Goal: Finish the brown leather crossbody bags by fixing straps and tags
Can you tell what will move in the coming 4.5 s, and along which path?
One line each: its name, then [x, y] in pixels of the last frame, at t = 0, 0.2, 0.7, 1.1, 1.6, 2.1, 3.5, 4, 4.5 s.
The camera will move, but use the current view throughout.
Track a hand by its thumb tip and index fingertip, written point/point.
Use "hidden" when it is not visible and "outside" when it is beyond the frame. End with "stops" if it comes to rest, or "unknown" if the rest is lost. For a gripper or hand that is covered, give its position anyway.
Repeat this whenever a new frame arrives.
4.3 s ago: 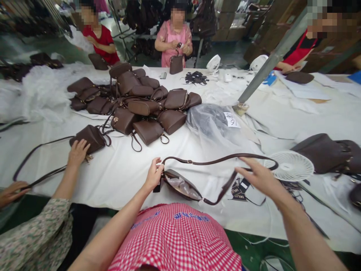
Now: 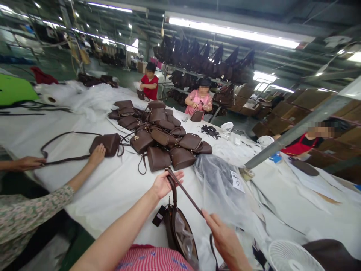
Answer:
brown leather crossbody bag with long strap and tag: [182, 235] [179, 234] [184, 233] [182, 231] [185, 231] [185, 231] [189, 218] stops
left hand: [172, 172]/[174, 174] [166, 174]/[164, 175] [188, 199]/[192, 190] [181, 184]/[176, 185] [194, 198]/[192, 199] [191, 182]/[189, 188] [199, 197]/[195, 206] [196, 209]/[190, 204] [191, 214]/[190, 210]
right hand: [217, 228]/[201, 212] [208, 236]/[199, 227] [189, 184]/[187, 183] [210, 225]/[206, 223] [192, 195]/[194, 195] [196, 194]/[192, 195] [199, 193]/[202, 199] [204, 200]/[204, 201] [196, 208]/[191, 199]

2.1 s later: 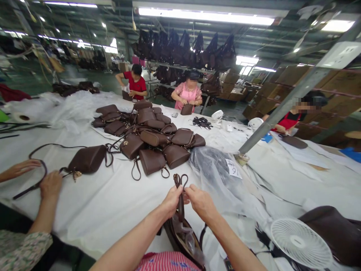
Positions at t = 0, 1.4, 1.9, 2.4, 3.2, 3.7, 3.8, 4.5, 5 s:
brown leather crossbody bag with long strap and tag: [184, 238] [185, 224] [186, 223] [185, 223] [190, 221] [192, 218] [192, 217] [184, 221] [175, 224]
small white paper strip: hidden hidden hidden hidden hidden hidden hidden [198, 216] [184, 220]
left hand: [184, 184]/[183, 190] [193, 199]/[191, 208] [191, 213]/[185, 208] [187, 219]/[186, 214] [182, 192]/[180, 194] [183, 194]/[182, 196] [184, 194]/[183, 196] [184, 199]/[180, 205] [182, 210]/[191, 193]
right hand: [191, 194]/[187, 196] [194, 194]/[198, 199] [199, 200]/[201, 200] [192, 210]/[187, 201] [220, 221]/[219, 228] [206, 246]/[205, 246] [208, 245]/[210, 251] [199, 222]/[201, 229] [183, 205]/[183, 205]

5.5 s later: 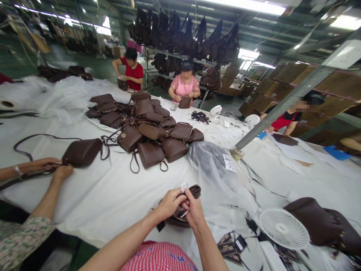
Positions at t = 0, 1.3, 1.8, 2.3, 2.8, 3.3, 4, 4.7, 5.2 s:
small white paper strip: [184, 188] [184, 196] [195, 195] [192, 196] [189, 201] [190, 201] [186, 202] [181, 198] [182, 198]
left hand: [186, 197]/[189, 189] [182, 190]/[180, 194] [183, 195]/[184, 198] [185, 201]/[187, 204] [184, 204]/[191, 196] [182, 207]/[194, 199] [183, 208]/[186, 202] [183, 207]/[186, 201] [188, 211]/[186, 214]
right hand: [186, 188]/[187, 194] [187, 203]/[187, 200] [195, 195]/[191, 200] [191, 194]/[192, 193] [189, 197]/[191, 201] [189, 198]/[190, 193] [187, 197]/[185, 198] [182, 189]/[182, 193] [182, 188]/[182, 192]

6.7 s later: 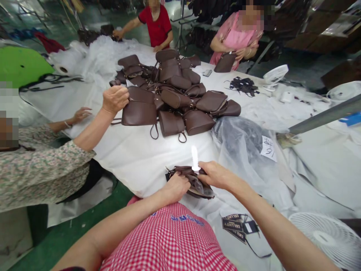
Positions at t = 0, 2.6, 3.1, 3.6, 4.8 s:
left hand: [187, 188]/[188, 190] [192, 198]/[189, 201] [189, 192]/[184, 194] [190, 173]/[186, 172] [190, 174]/[189, 176]

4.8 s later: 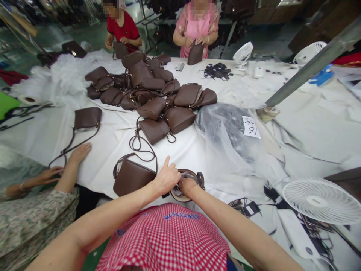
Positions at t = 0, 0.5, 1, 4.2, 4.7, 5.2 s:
left hand: [176, 177]/[176, 179] [183, 183]/[184, 184] unknown
right hand: [177, 191]/[178, 187] [185, 189]/[182, 191] [212, 191]/[204, 177] outside outside outside

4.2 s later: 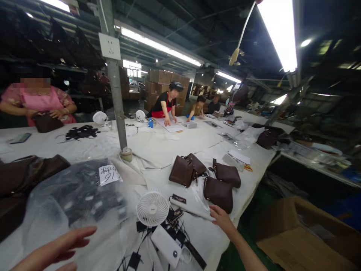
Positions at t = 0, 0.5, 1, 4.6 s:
right hand: [211, 210]/[209, 207] [209, 183]/[207, 183] [201, 164]/[198, 166] unknown

